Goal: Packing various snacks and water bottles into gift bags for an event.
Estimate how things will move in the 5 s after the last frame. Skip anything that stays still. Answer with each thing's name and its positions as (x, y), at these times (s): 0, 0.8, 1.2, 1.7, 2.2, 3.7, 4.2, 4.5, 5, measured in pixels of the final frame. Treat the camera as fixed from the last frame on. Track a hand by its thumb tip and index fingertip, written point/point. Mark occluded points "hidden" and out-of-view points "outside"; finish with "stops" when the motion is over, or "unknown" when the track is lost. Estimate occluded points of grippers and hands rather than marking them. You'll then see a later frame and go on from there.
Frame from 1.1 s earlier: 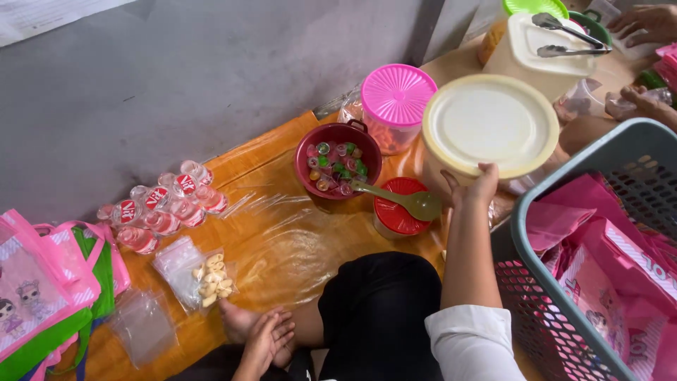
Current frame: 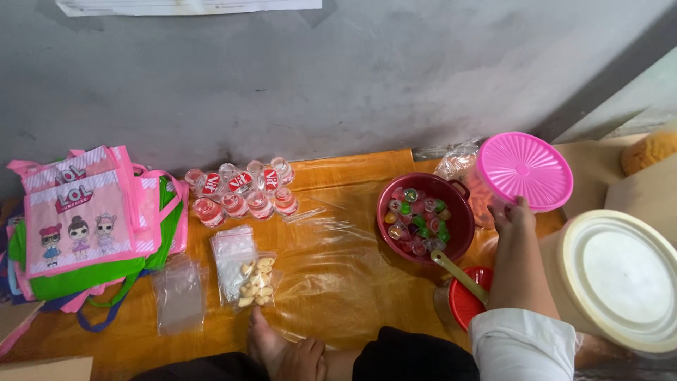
clear round tub of orange snack sticks: (501, 190) (360, 267) (328, 329) (331, 334) (327, 316) (339, 313) stops
pink ribbed round lid: (525, 170) (363, 251) (332, 314) (336, 320) (356, 332) (414, 302) stops
small clear plastic zip bag: (179, 296) (179, 296) (179, 296) (179, 296) (179, 296) (177, 301) (242, 365) (281, 373) (320, 323)
left hand: (323, 363)/(320, 355) (322, 355)/(315, 328) (298, 329)/(273, 298) (296, 325)/(276, 292) (286, 306)/(267, 299) (173, 319)/(167, 301) outside/(222, 335) outside/(277, 343) (322, 325)/(322, 309)
right hand: (516, 195)/(512, 203) (377, 301)/(379, 302) outside (281, 309)/(288, 282) (282, 339)/(316, 306) (409, 257)/(413, 254) (333, 308)/(325, 278) (312, 331)/(316, 305) (341, 317)/(342, 312)

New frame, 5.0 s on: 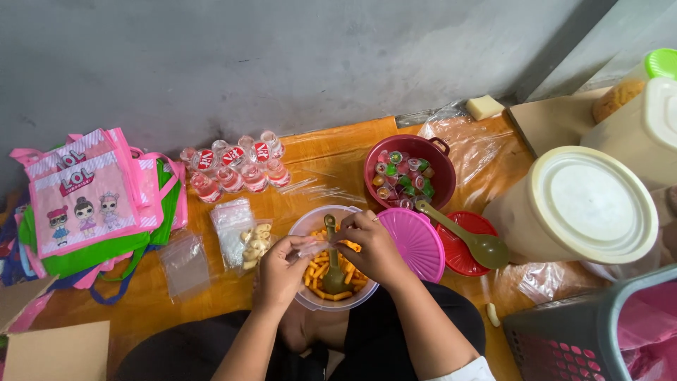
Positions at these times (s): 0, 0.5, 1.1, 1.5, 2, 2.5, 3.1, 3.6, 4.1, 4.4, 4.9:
small clear plastic zip bag: (314, 252) (310, 284) (295, 303) (279, 274) (301, 247) (300, 249) (303, 251) stops
olive green plastic spoon: (333, 261) (333, 261) (333, 261) (333, 259) (331, 272) (365, 229) (345, 248) (370, 252) (375, 236) stops
left hand: (317, 257)/(315, 242) (313, 292)/(326, 272) (306, 342)/(308, 270) (293, 300)/(289, 256) (320, 255)/(300, 225) (321, 263)/(288, 225) (324, 264)/(294, 225) (324, 264)/(295, 226) stops
right hand: (333, 247)/(334, 243) (321, 290)/(316, 286) (317, 344)/(306, 337) (330, 238)/(332, 223) (315, 253)/(329, 234) (363, 238)/(357, 228) (336, 250)/(341, 247) (365, 240)/(367, 242) (397, 198)/(397, 212) (404, 193)/(400, 210) (409, 192)/(403, 211)

